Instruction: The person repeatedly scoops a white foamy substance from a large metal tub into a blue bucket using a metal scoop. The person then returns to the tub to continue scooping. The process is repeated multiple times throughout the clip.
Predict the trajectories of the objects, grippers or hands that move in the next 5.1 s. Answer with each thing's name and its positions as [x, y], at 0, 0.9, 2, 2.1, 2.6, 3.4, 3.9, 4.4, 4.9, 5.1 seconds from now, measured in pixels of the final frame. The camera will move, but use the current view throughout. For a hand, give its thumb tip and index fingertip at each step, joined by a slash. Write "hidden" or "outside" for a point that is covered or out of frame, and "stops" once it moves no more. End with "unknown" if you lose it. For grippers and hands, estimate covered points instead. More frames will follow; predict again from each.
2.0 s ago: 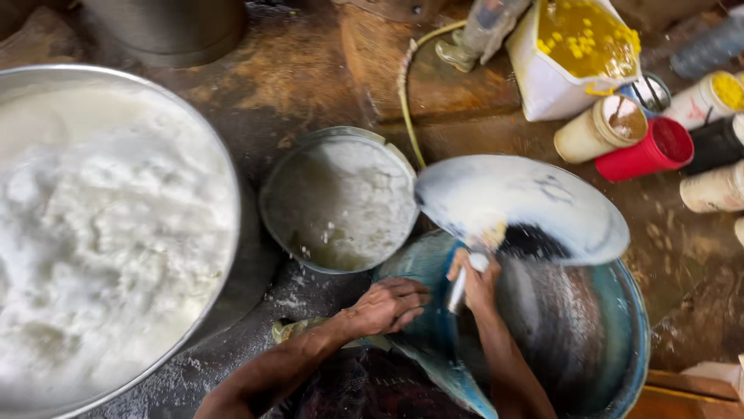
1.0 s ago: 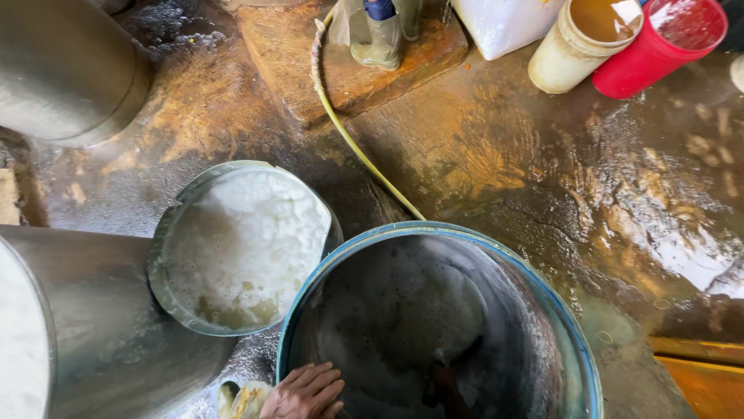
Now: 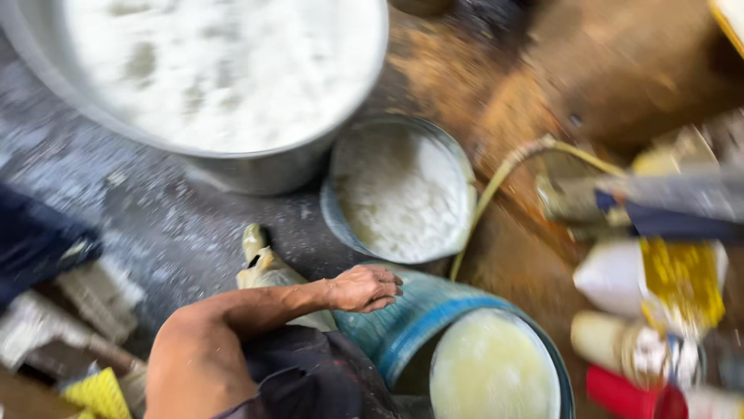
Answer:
wide metal scoop with handle: [494, 372] [361, 124] outside outside outside outside outside outside outside [192, 4]
left hand: [390, 304]/[397, 296] [155, 170]/[151, 159] [164, 178]/[151, 176] [170, 150]/[159, 148] [282, 55]/[284, 40] [247, 139]/[264, 136] [229, 93]/[235, 78] [207, 78]/[194, 74] [235, 56]/[219, 35] [242, 67]/[234, 43]
right hand: [442, 392]/[433, 396] [358, 176]/[357, 186] outside outside outside [289, 29]/[296, 38] [269, 34]/[268, 40] outside [176, 9]/outside [219, 15]/outside

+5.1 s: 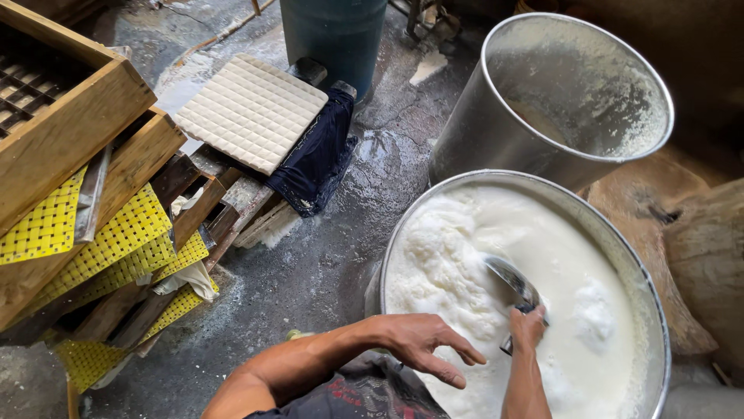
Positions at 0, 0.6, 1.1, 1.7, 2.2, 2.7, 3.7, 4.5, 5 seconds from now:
wide metal scoop with handle: [513, 283] [542, 397] [541, 326] [501, 229] [510, 287] [556, 381] [546, 267] [496, 272] [529, 356]
left hand: [458, 386]/[481, 362] [391, 349]/[411, 329] [410, 359]/[425, 334] [441, 369]/[446, 342] [466, 399]/[478, 367] [432, 395]/[458, 375] [407, 374]/[418, 349] [457, 390]/[470, 360] [440, 402]/[464, 382]
right hand: [513, 305]/[539, 302] outside [513, 358]/[509, 359] [508, 263]/[515, 258] [515, 316]/[543, 303] outside/[569, 417] [528, 298]/[523, 299] [496, 295]/[523, 284] [528, 396]/[551, 391]

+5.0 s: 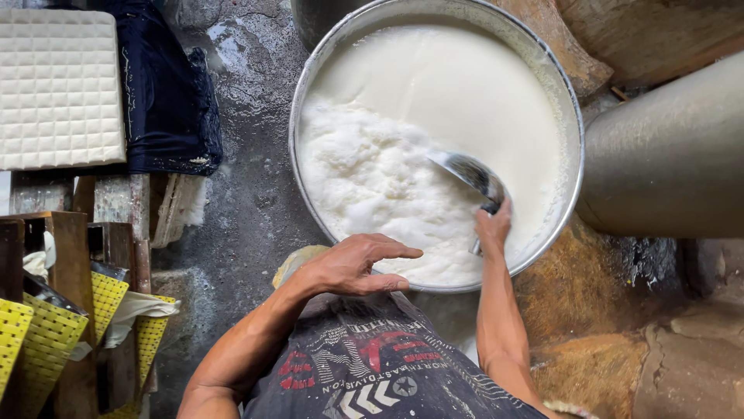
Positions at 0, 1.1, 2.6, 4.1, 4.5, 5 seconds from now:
wide metal scoop with handle: [470, 178] [437, 97] [470, 212] [393, 112] [448, 145] [475, 203]
left hand: [404, 288]/[418, 253] [378, 277]/[377, 247] [373, 288]/[388, 257] [405, 260]/[404, 232] [400, 274]/[407, 244] [336, 279]/[357, 252]
right hand: [481, 211]/[497, 195] [436, 140]/[434, 140] [473, 255]/[489, 242] [416, 135]/[429, 104] [459, 168]/[476, 145] [470, 218]/[499, 205]

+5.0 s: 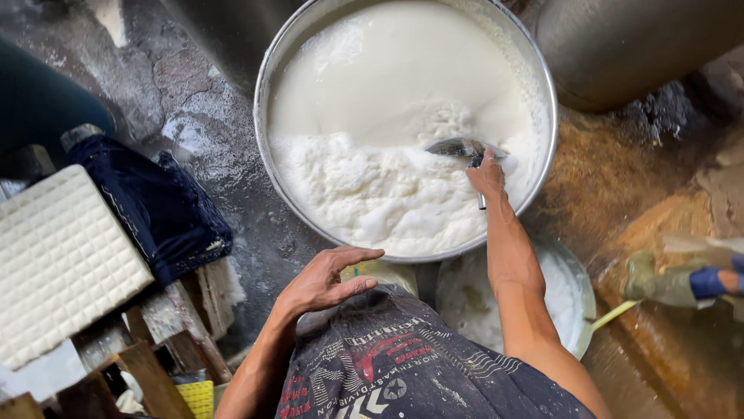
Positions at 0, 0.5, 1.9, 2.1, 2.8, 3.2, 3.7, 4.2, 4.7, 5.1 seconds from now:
wide metal scoop with handle: [466, 151] [423, 204] outside outside outside outside outside [476, 252] [514, 195] outside
left hand: [375, 284]/[381, 251] [352, 339]/[368, 310] outside outside outside outside [409, 369]/[420, 358] [342, 260]/[347, 246] [391, 295]/[401, 283] outside
right hand: [468, 166]/[489, 141] [435, 225]/[455, 201] outside outside outside outside outside [455, 319]/[451, 330] [497, 266]/[495, 268] outside

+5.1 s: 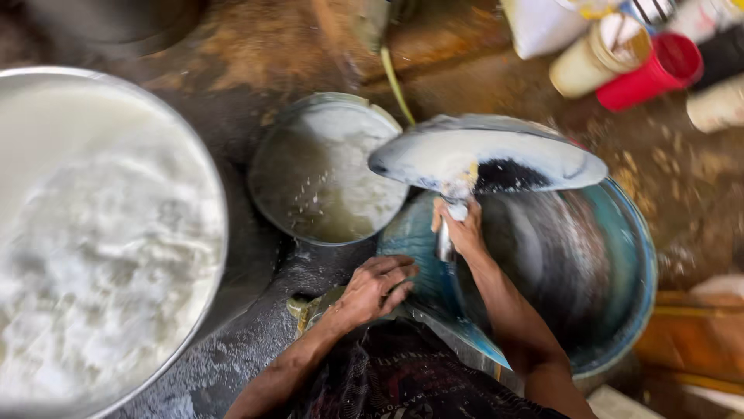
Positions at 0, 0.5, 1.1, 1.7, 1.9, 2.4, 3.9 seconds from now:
wide metal scoop with handle: [486, 157] [531, 248] [482, 251] [503, 239] [531, 241] [457, 194] [3, 171]
left hand: [406, 288]/[414, 270] [475, 290]/[481, 279] [448, 305]/[447, 295] [490, 279]/[489, 267] [473, 268]/[473, 253] [316, 291]/[311, 278] [171, 367]/[158, 371]
right hand: [438, 206]/[441, 202] [520, 288]/[518, 293] [465, 278]/[466, 285] [501, 292]/[503, 300] [538, 301]/[542, 307] [484, 255]/[481, 265] [69, 164]/[71, 162]

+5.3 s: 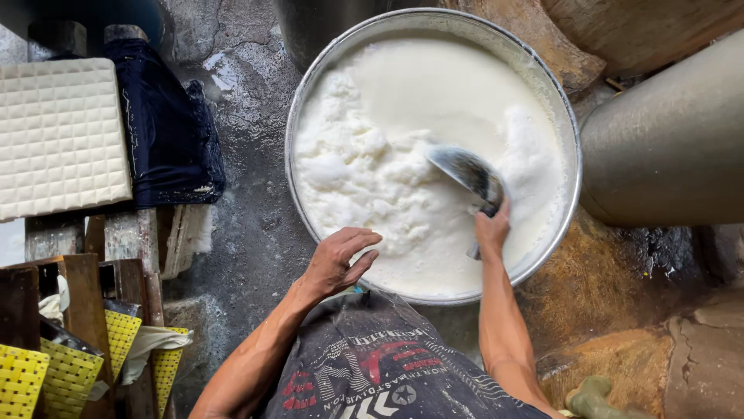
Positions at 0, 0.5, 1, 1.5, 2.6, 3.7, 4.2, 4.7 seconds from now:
wide metal scoop with handle: [467, 178] [501, 209] [456, 116] [375, 89] [490, 216] [408, 95] [369, 134] [430, 178]
left hand: [374, 253]/[376, 240] [321, 259]/[321, 246] [339, 262]/[337, 249] [353, 250]/[348, 236] [351, 258]/[352, 243] [351, 263]/[347, 248] [367, 252]/[363, 238] [373, 258]/[374, 242]
right hand: [481, 211]/[504, 192] [490, 254]/[489, 249] [454, 160]/[451, 159] [401, 121]/[409, 107] [491, 261]/[508, 247] [421, 141]/[420, 141] [395, 160]/[409, 130] [447, 211]/[468, 185]

